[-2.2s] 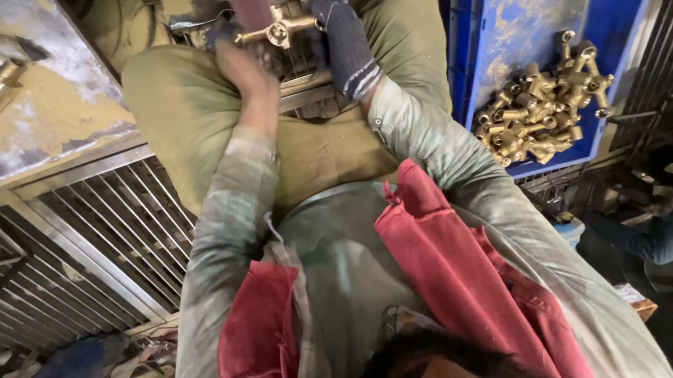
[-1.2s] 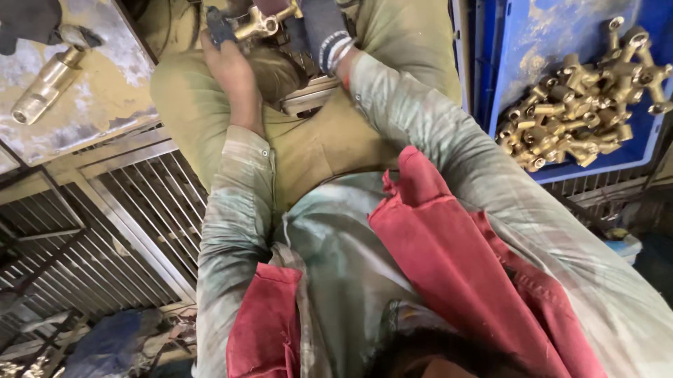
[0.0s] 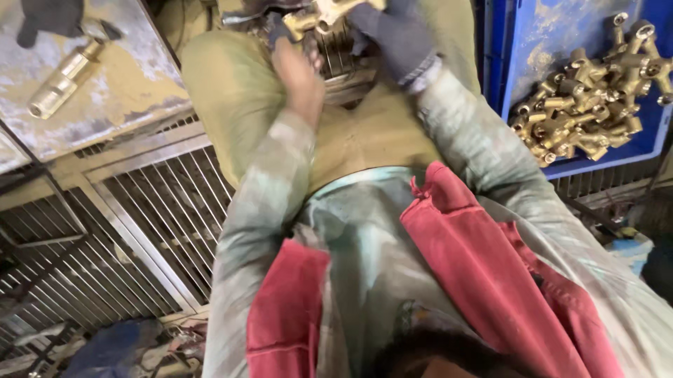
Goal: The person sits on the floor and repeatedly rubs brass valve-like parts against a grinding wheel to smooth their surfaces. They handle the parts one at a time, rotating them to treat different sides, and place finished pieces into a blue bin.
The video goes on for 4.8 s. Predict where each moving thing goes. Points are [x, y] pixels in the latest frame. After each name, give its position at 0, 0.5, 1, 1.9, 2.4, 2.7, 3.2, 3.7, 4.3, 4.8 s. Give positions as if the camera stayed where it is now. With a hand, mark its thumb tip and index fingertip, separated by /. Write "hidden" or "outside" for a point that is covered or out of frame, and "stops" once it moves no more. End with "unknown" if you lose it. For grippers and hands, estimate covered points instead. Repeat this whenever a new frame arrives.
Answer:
brass cross-shaped valve body: [328, 11] [339, 49] [299, 31] [296, 29] [298, 35] [298, 44] [310, 38] [300, 32] [294, 33] [307, 53]
left hand: [285, 37]/[294, 33] [273, 66]/[272, 40] [272, 45]/[279, 21] [275, 37]/[276, 25] [280, 52]/[279, 33] [280, 45]/[283, 32] [272, 47]/[279, 20] [274, 50]/[274, 29] [275, 43]/[275, 26] [250, 64]/[253, 45]
right hand: [360, 16]/[360, 26] [339, 76]/[328, 48] [309, 44]/outside [312, 39]/[311, 15] [306, 56]/[294, 30] [300, 29]/[297, 29] [321, 64]/[320, 53] [312, 36]/[311, 21] [314, 31]/[318, 36] [333, 65]/[330, 27]

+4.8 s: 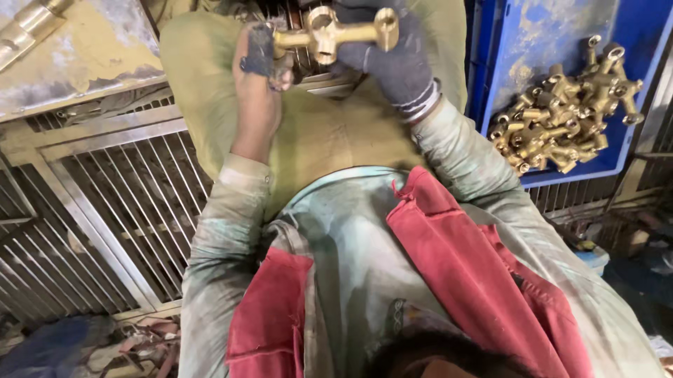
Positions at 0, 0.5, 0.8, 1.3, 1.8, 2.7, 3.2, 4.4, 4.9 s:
brass cross-shaped valve body: [323, 35] [316, 7] [310, 20] [321, 7] [323, 13] [348, 61] [322, 11] [325, 5] [323, 14]
left hand: [262, 42]/[265, 23] [269, 38]/outside [261, 40]/[252, 6] [269, 34]/outside [271, 50]/[267, 3] [283, 6]/outside [264, 43]/outside [262, 41]/outside [271, 20]/[276, 12]
right hand: [350, 47]/[350, 9] [338, 12]/[334, 12] [335, 24]/[332, 23] [348, 1]/[351, 6] unknown

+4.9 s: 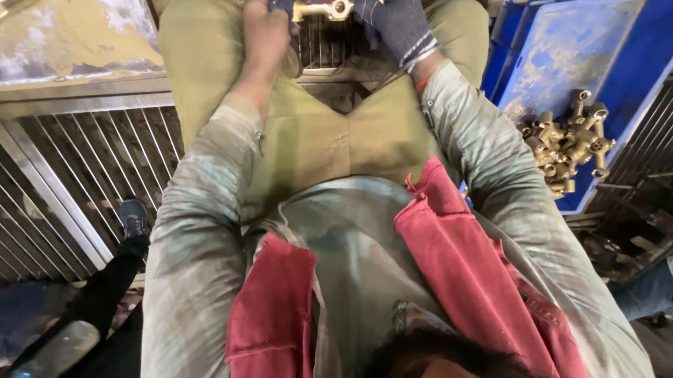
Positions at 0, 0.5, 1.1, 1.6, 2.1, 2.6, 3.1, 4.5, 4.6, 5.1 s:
brass cross-shaped valve body: [336, 9] [342, 46] [354, 89] [330, 15] [337, 12] [320, 1] outside [316, 10] [316, 13] outside
left hand: [280, 8]/[287, 0] [276, 12]/outside [286, 78]/[301, 71] outside [296, 4]/outside [276, 1]/outside [291, 9]/outside [297, 55]/[286, 6] [289, 47]/[280, 5] [279, 15]/outside
right hand: [358, 15]/[356, 13] [393, 93]/[373, 57] [416, 68]/[398, 65] [367, 55]/[379, 9] [375, 23]/outside outside/[367, 11] [388, 15]/[386, 5] outside/[344, 4] [337, 1]/[342, 7] outside/[353, 10]

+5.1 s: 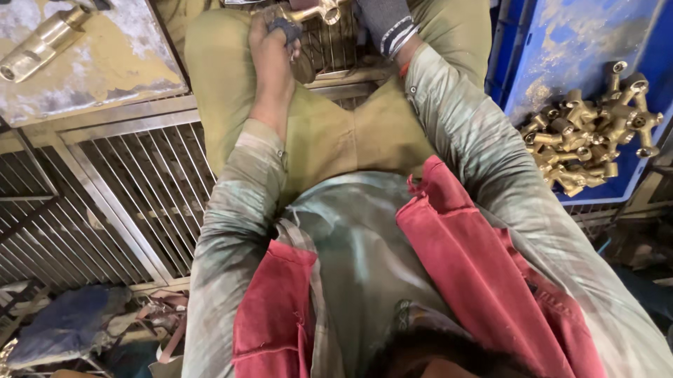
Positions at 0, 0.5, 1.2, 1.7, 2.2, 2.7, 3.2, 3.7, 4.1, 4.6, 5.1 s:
brass cross-shaped valve body: [327, 9] [341, 11] [356, 21] [353, 50] [338, 20] [336, 16] [330, 5] [329, 13] [339, 11] [330, 19] [324, 27]
left hand: [285, 30]/[282, 7] [277, 41]/[261, 3] [308, 27]/[307, 7] [299, 19]/outside [307, 6]/outside [297, 17]/[299, 10] [292, 29]/outside [290, 31]/outside [289, 31]/[277, 3] [314, 68]/[294, 21] [297, 47]/[285, 19]
right hand: [351, 7]/[358, 16] [376, 6]/[375, 10] outside/[375, 6] [388, 66]/[379, 30] [364, 51]/[382, 13] [378, 11]/outside [383, 6]/outside [375, 14]/outside [402, 0]/[389, 3] [359, 6]/[357, 5] [345, 16]/[348, 18]

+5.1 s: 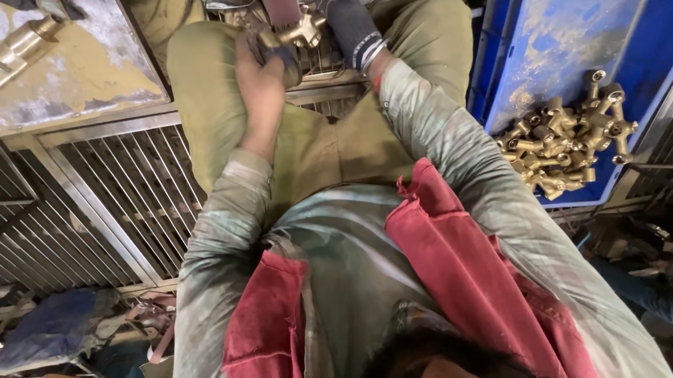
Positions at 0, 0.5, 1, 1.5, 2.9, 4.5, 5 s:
brass cross-shaped valve body: [306, 29] [317, 7] [320, 11] [320, 22] [309, 42] hidden hidden
left hand: [277, 52]/[264, 23] [274, 29]/outside [260, 38]/outside [268, 23]/[270, 11] [286, 42]/[285, 21] [142, 85]/[147, 76] [250, 53]/[256, 48]
right hand: [328, 18]/[331, 19] [348, 6]/[352, 14] [351, 17]/[346, 11] [347, 6]/[349, 24] [313, 32]/[316, 23] unknown

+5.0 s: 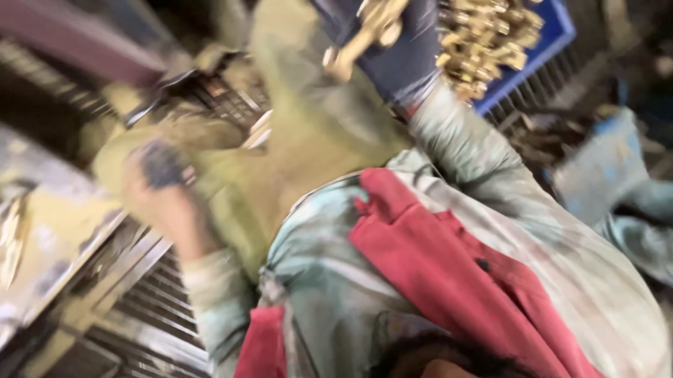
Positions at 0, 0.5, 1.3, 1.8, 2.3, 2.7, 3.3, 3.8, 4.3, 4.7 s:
brass cross-shaped valve body: hidden [222, 165] [181, 104] [190, 101] [203, 86] [208, 85] [251, 100] [215, 121] [204, 103] [211, 101]
left hand: [155, 153]/[159, 145] [168, 174]/[177, 159] [144, 117]/[158, 114] [174, 128]/[154, 117] [176, 118]/[154, 106] [176, 91]/[189, 90] [209, 154]/[209, 139] [197, 146]/[187, 125] [189, 124]/[183, 113] [192, 114]/[189, 107]

